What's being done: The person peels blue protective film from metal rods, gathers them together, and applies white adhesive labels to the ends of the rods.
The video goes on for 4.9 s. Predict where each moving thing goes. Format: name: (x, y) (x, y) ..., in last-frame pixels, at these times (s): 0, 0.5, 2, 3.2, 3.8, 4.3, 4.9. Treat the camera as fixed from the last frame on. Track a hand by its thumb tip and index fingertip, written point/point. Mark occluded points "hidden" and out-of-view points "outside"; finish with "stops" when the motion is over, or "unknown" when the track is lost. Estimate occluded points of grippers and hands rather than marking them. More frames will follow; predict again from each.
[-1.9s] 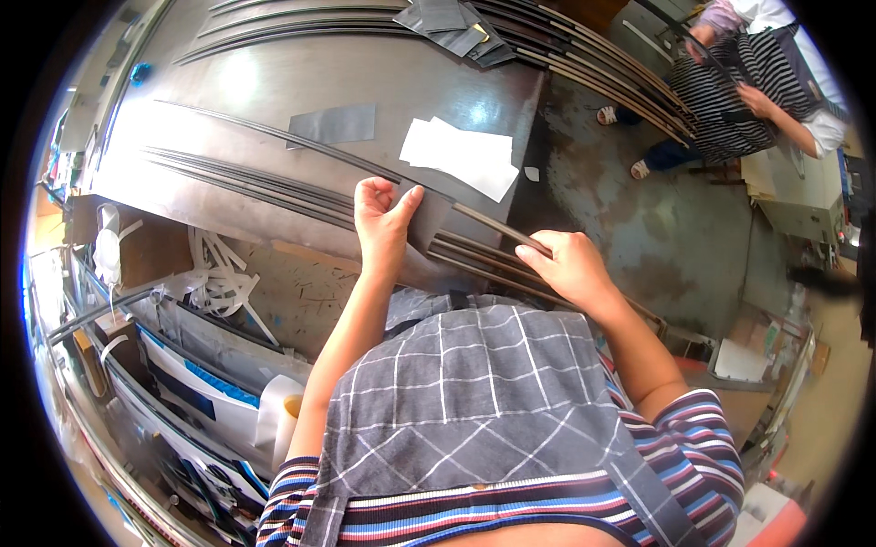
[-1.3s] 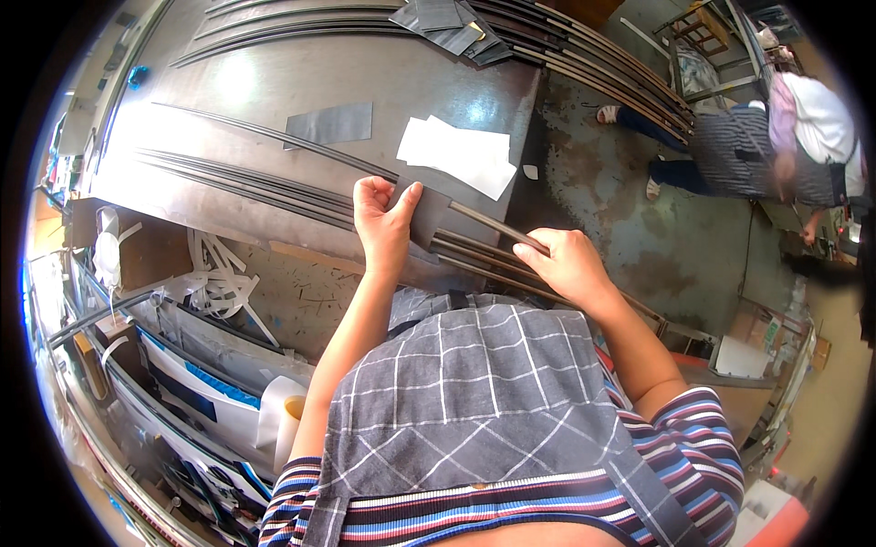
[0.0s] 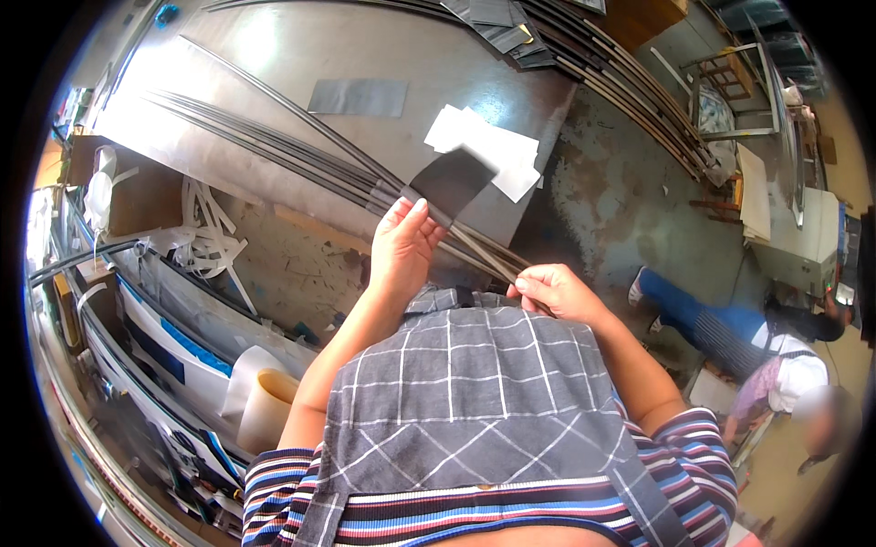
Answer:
dark tapered metal rod: (381, 171) (380, 182) (356, 197) hidden hidden hidden hidden
dark tapered metal rod: (448, 18) (448, 18) (448, 18) (448, 18) (448, 18) (443, 41) (380, 134)
dark gray adhesive patch: (450, 183) (435, 201) (394, 220) hidden hidden hidden hidden
dark gray adhesive patch: (359, 97) (359, 97) (359, 97) (426, 107) (310, 196) (298, 286) (360, 227)
left hand: (419, 202)/(426, 194) (412, 209)/(422, 199) (377, 202)/(388, 202) (381, 139)/(433, 132) (283, 178)/(331, 147) (295, 259)/(315, 235) (376, 256)/(372, 228)
right hand: (516, 280)/(505, 294) (506, 284)/(500, 299) (481, 264)/(472, 285) (401, 170)/(434, 155) (588, 115)/(600, 105) (601, 137)/(604, 134) (507, 227)/(526, 236)

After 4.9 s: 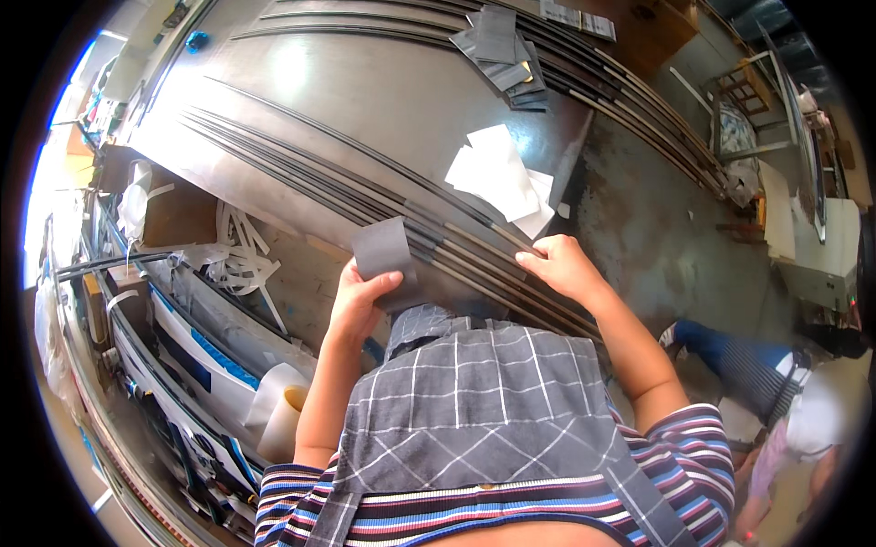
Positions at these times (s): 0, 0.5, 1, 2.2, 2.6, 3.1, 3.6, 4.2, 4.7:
dark tapered metal rod: (404, 170) (416, 188) (421, 194) (406, 188) (402, 212) (392, 223) (388, 215) (382, 213) hidden
dark gray adhesive patch: (385, 254) (437, 252) (453, 243) (464, 258) (455, 232) (446, 252) (441, 240) (427, 242) hidden
left hand: (398, 281)/(396, 256) (434, 225)/(437, 228) (457, 218)/(456, 222) (467, 192)/(471, 172) (437, 239)/(445, 235) (430, 250)/(438, 241) (425, 243)/(430, 235) (413, 231)/(418, 225) (379, 232)/(386, 218)
right hand: (522, 256)/(540, 265) (517, 271)/(536, 279) (516, 270)/(534, 276) (518, 277)/(530, 282) (506, 290)/(500, 313) (504, 314)/(498, 333) (494, 313)/(492, 319) (506, 302)/(498, 320) (506, 242)/(516, 234)

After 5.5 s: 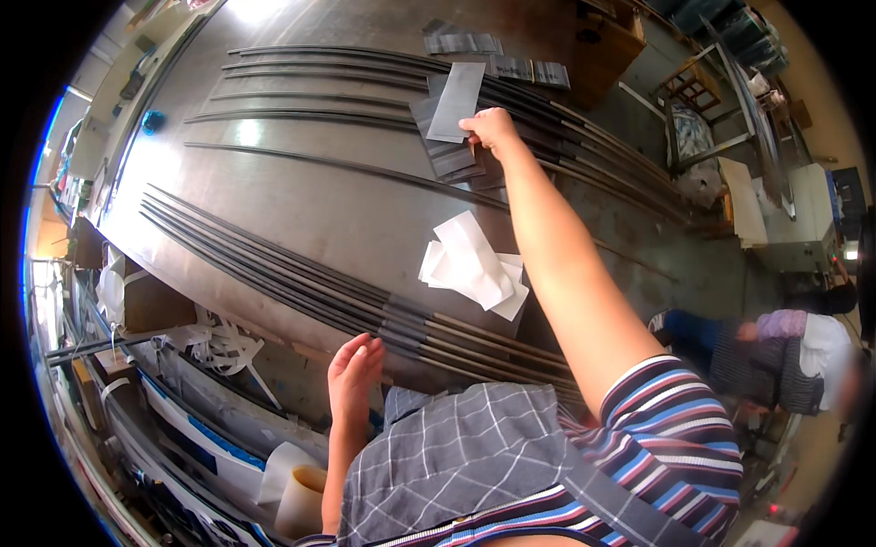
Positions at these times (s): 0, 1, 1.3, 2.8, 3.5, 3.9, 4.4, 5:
dark tapered metal rod: (411, 179) (411, 179) (411, 179) (402, 256) (393, 274) (394, 275) (390, 279) (381, 283)
dark gray adhesive patch: (456, 101) (401, 308) (396, 332) (408, 357) (437, 331) (438, 331) (436, 334) (433, 338)
left hand: (363, 351)/(367, 338) (379, 288)/(397, 256) (358, 303)/(391, 269) (394, 326)/(398, 326) (429, 294)/(426, 301) (429, 295)/(427, 301) (463, 272)/(459, 263) (406, 323)/(405, 307)
right hand: (459, 127)/(467, 130) (415, 288)/(413, 244) (409, 313)/(413, 280) (536, 326)/(549, 326) (530, 347)/(543, 348) (529, 350)/(544, 353) (526, 354)/(541, 356) (522, 364)/(535, 359)

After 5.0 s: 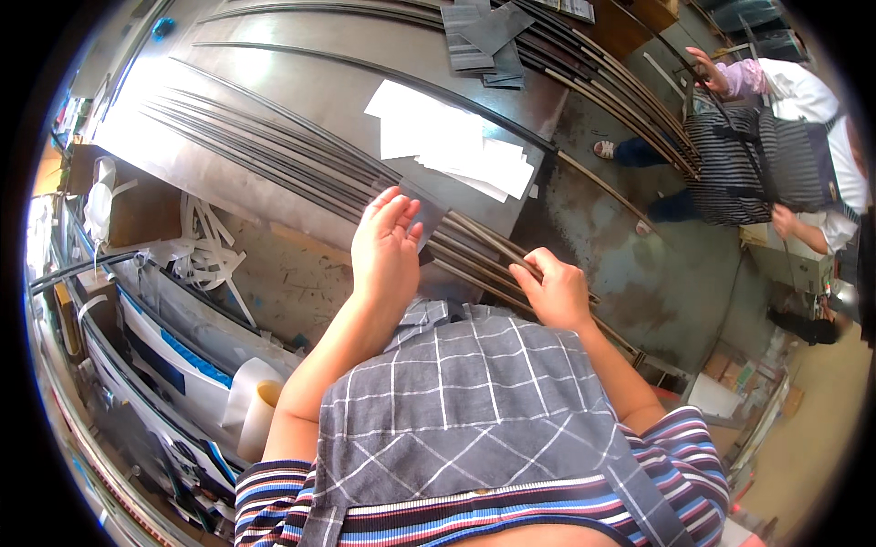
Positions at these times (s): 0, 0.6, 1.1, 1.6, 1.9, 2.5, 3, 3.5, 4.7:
dark tapered metal rod: (375, 167) (370, 179) (360, 189) (358, 195) (358, 190) (363, 175) hidden hidden hidden
dark gray adhesive patch: (424, 212) (434, 190) (422, 197) (403, 222) (400, 219) (407, 202) hidden hidden hidden
stack of white backing papers: (449, 141) (449, 141) (449, 141) (449, 141) (449, 141) (449, 141) (450, 150) (471, 164) (147, 242)
left hand: (396, 198)/(398, 188) (402, 206)/(411, 199) (397, 213)/(401, 206) (390, 213)/(397, 204) (389, 206)/(394, 203) (387, 188)/(399, 185) (414, 171)/(426, 118) (457, 182)/(471, 151) (249, 409)/(247, 402)
right hand: (515, 269)/(530, 267) (512, 281)/(511, 305) (501, 290)/(499, 309) (493, 288)/(489, 312) (492, 279)/(489, 301) (495, 261)/(497, 275) (489, 200)/(510, 172) (486, 194)/(509, 157) (261, 132)/(261, 126)

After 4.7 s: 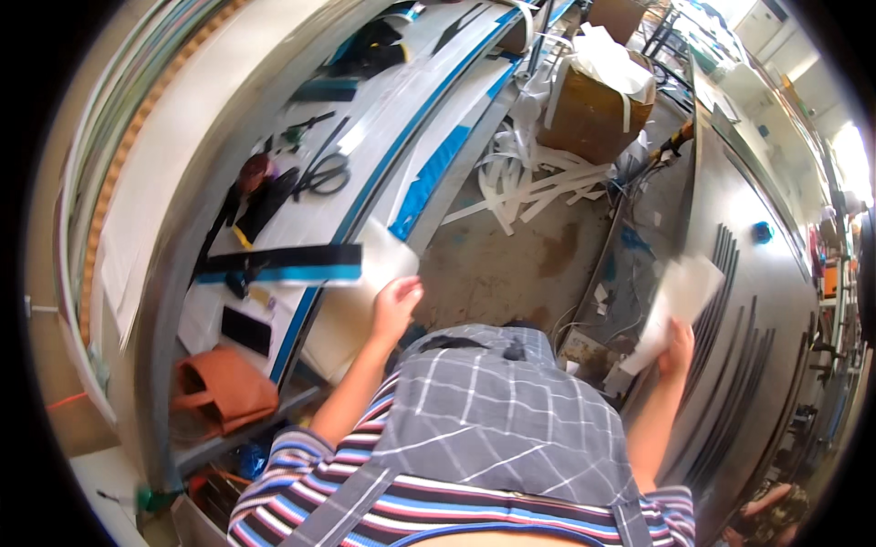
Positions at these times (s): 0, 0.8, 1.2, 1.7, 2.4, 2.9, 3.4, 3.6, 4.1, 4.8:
stack of white backing papers: (673, 309) (592, 51) (536, 12) stops
narrow gray strip with yellow backing: (242, 238) (242, 238) (242, 238) (245, 273) (252, 320) (574, 247) (610, 318) (618, 335) (629, 364) (621, 362)
left hand: (418, 290)/(416, 279) (491, 257)/(478, 257) (368, 264)/(361, 266) (280, 321)/(272, 332) (270, 340)/(261, 337) (489, 237)/(490, 234) (572, 334)/(582, 332) (572, 318)/(573, 316) (583, 342)/(582, 340) (578, 338)/(579, 335)
right hand: (671, 316)/(672, 309) (627, 62)/(627, 70) (581, 223)/(583, 224) (560, 276)/(562, 280) (540, 292)/(541, 294) (510, 260)/(510, 240) (553, 337)/(560, 327) (585, 407)/(593, 404) (573, 468)/(581, 464) (567, 462)/(572, 467)

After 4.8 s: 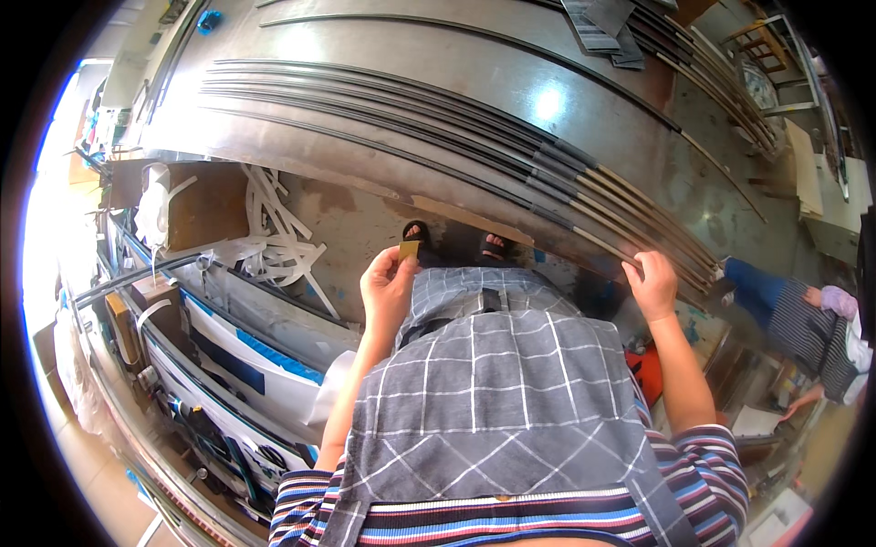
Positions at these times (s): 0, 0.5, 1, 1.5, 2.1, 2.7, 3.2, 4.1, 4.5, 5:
narrow gray strip with yellow backing: (409, 250) (404, 235) (359, 219) (365, 209) (349, 224) (277, 224) (277, 209) (245, 210) stops
bunch of dark metal rods: (465, 137) (448, 134) (405, 132) (413, 126) (381, 134) (276, 150) (262, 134) (288, 128) (299, 144) (297, 140)
left hand: (412, 257)/(412, 250) (421, 243)/(422, 237) (398, 233)/(399, 227) (395, 227)/(398, 222) (384, 236)/(384, 230) (326, 234)/(332, 229) (315, 218)/(321, 213) (193, 89)/(193, 100) (186, 120)/(186, 125) (182, 106)/(179, 98)
right hand: (627, 264)/(639, 258) (607, 270)/(638, 239) (616, 256)/(650, 229) (617, 241)/(650, 215) (617, 239)/(651, 212) (551, 256)/(604, 224) (556, 225)/(619, 192) (612, 254)/(657, 233) (622, 275)/(662, 257) (631, 253)/(674, 233)

